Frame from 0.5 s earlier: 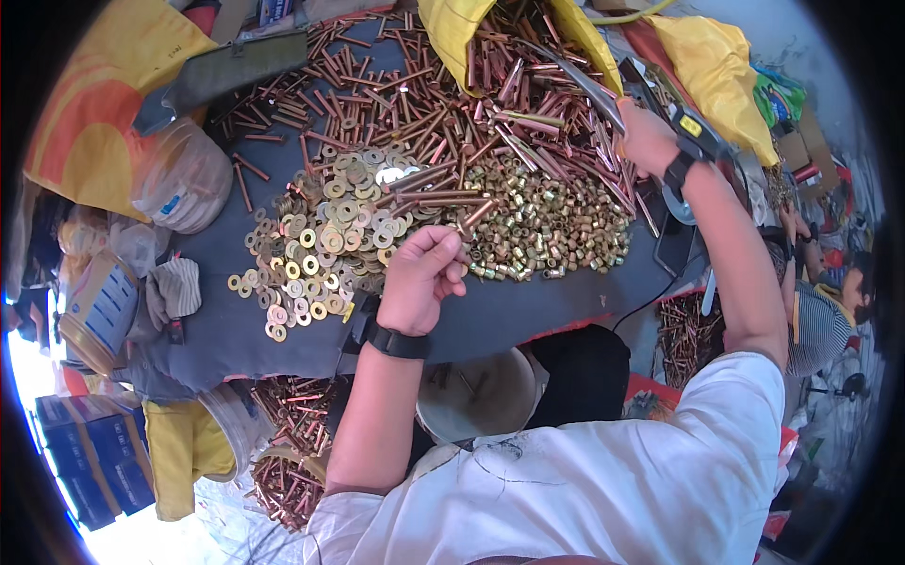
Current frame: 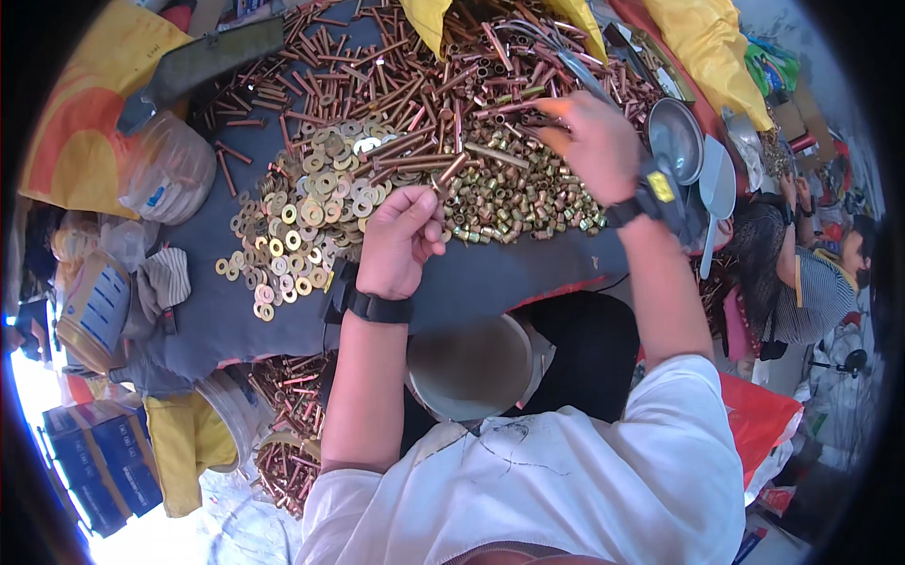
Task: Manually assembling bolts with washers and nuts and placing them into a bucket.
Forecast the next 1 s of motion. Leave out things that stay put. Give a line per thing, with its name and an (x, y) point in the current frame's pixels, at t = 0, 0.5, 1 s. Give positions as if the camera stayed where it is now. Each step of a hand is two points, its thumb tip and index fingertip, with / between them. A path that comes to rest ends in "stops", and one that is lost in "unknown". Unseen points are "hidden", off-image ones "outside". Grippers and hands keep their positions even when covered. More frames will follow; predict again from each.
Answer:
copper-colored bolt with washer: (447, 175) (455, 177) (466, 183)
brass-colored metal sleeve: (496, 154) (511, 134) (528, 145)
right hand: (552, 134)/(553, 108) (519, 143)/(517, 136) (533, 148)/(519, 138)

